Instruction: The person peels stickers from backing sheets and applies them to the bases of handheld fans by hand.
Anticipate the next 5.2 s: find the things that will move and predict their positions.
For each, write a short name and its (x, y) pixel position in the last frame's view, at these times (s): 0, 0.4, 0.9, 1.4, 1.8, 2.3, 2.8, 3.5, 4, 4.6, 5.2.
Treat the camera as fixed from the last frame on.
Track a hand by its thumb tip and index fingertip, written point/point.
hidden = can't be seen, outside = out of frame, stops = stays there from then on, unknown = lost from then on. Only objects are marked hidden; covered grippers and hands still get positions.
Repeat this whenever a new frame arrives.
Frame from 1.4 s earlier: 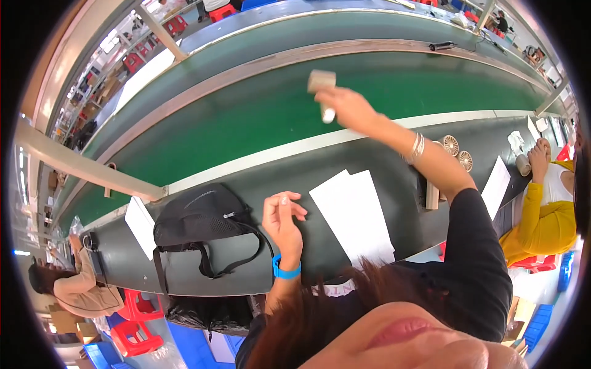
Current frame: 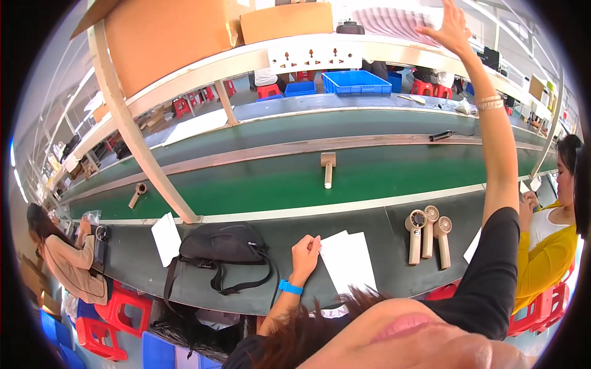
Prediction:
pink and white plastic-wrapped stack: (392, 20) (395, 21) (451, 27) (451, 22) (422, 29) (408, 29) (400, 30) (404, 34) (398, 32) (392, 30) (392, 30)
right hand: (428, 34)/outside (422, 33)/(428, 9) (451, 39)/(455, 18) (466, 8)/outside (442, 6)/(457, 12) (413, 19)/(438, 5) (395, 17)/outside (405, 30)/(402, 19) (389, 29)/outside (384, 28)/outside (392, 25)/outside

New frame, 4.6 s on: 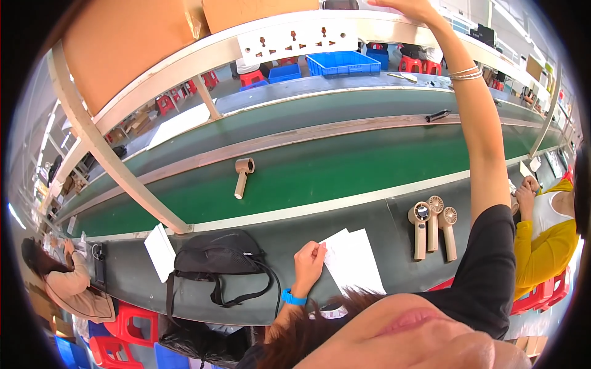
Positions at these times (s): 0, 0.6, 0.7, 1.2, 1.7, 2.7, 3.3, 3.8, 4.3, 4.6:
beige handheld fan: (420, 229) (420, 229) (420, 229) (420, 229) (420, 229) (420, 229) (355, 259) (322, 274) (342, 264) (352, 263)
pink and white plastic-wrapped stack: (383, 5) (384, 5) (385, 4) outside hidden hidden hidden hidden hidden hidden
left hand: (322, 244)/(320, 250) (325, 244)/(321, 251) (326, 243)/(322, 250) (329, 245)/(324, 252) (339, 247)/(333, 251) (340, 262)/(334, 242) (360, 265)/(356, 245) (325, 249)/(328, 250) (341, 237)/(349, 238) (347, 238)/(350, 237)
right hand: (374, 2)/outside outside (400, 15)/outside outside (366, 125)/(356, 115) (415, 250)/(429, 237) (368, 262)/(378, 237) (374, 277)/(365, 268) (364, 240)/(364, 235) (367, 240)/(366, 235)

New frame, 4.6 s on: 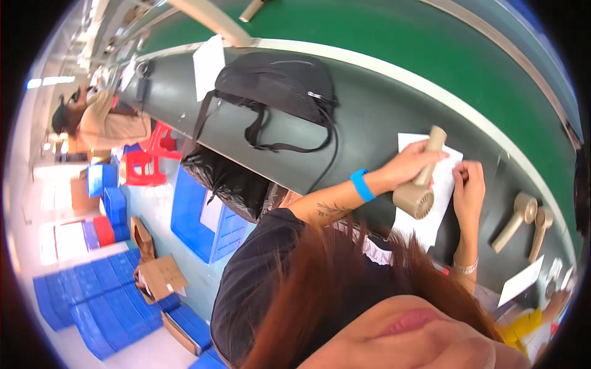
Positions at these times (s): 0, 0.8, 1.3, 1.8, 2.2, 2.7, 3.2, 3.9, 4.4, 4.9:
beige handheld fan: (423, 175) (438, 165) (413, 151) (400, 150) (405, 161) stops
white oval sticker: hidden (490, 172) (475, 184) (460, 203) (422, 207) (418, 202) (417, 202) (417, 203) (418, 204) (415, 199)
left hand: (445, 155)/(446, 154) (449, 159)/(451, 144) (417, 171)/(430, 139) (405, 182)/(409, 156) (409, 209)/(420, 177) (406, 204)/(419, 179) (406, 204)/(419, 179) (407, 205)/(419, 181) (408, 209)/(420, 185) (407, 205)/(418, 182)
right hand: (457, 172)/(461, 166) (495, 176)/(494, 173) (478, 191)/(482, 185) (459, 204)/(466, 195) (434, 210)/(458, 194) (430, 206)/(454, 194) (430, 206)/(455, 196) (430, 206)/(455, 197) (429, 207)/(453, 198) (436, 203)/(459, 181)

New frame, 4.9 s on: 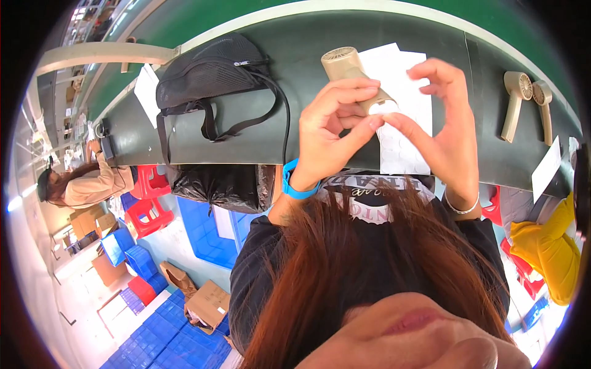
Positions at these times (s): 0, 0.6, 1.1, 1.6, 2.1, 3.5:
beige handheld fan: (356, 80) (346, 78) (351, 45) outside hidden outside
white oval sticker: (383, 109) (343, 96) (352, 42) hidden hidden outside
beige handheld fan: hidden hidden hidden hidden (461, 14) outside
left hand: (378, 120)/(376, 90) (357, 92)/(359, 83) (309, 63)/(319, 41) (384, 108)/(382, 79) (394, 122)/(386, 83) (394, 121)/(388, 76)
right hand: (410, 104)/(420, 69) (361, 96)/(343, 71) (363, 47)/(338, 26) outside (421, 83)/(422, 76) outside

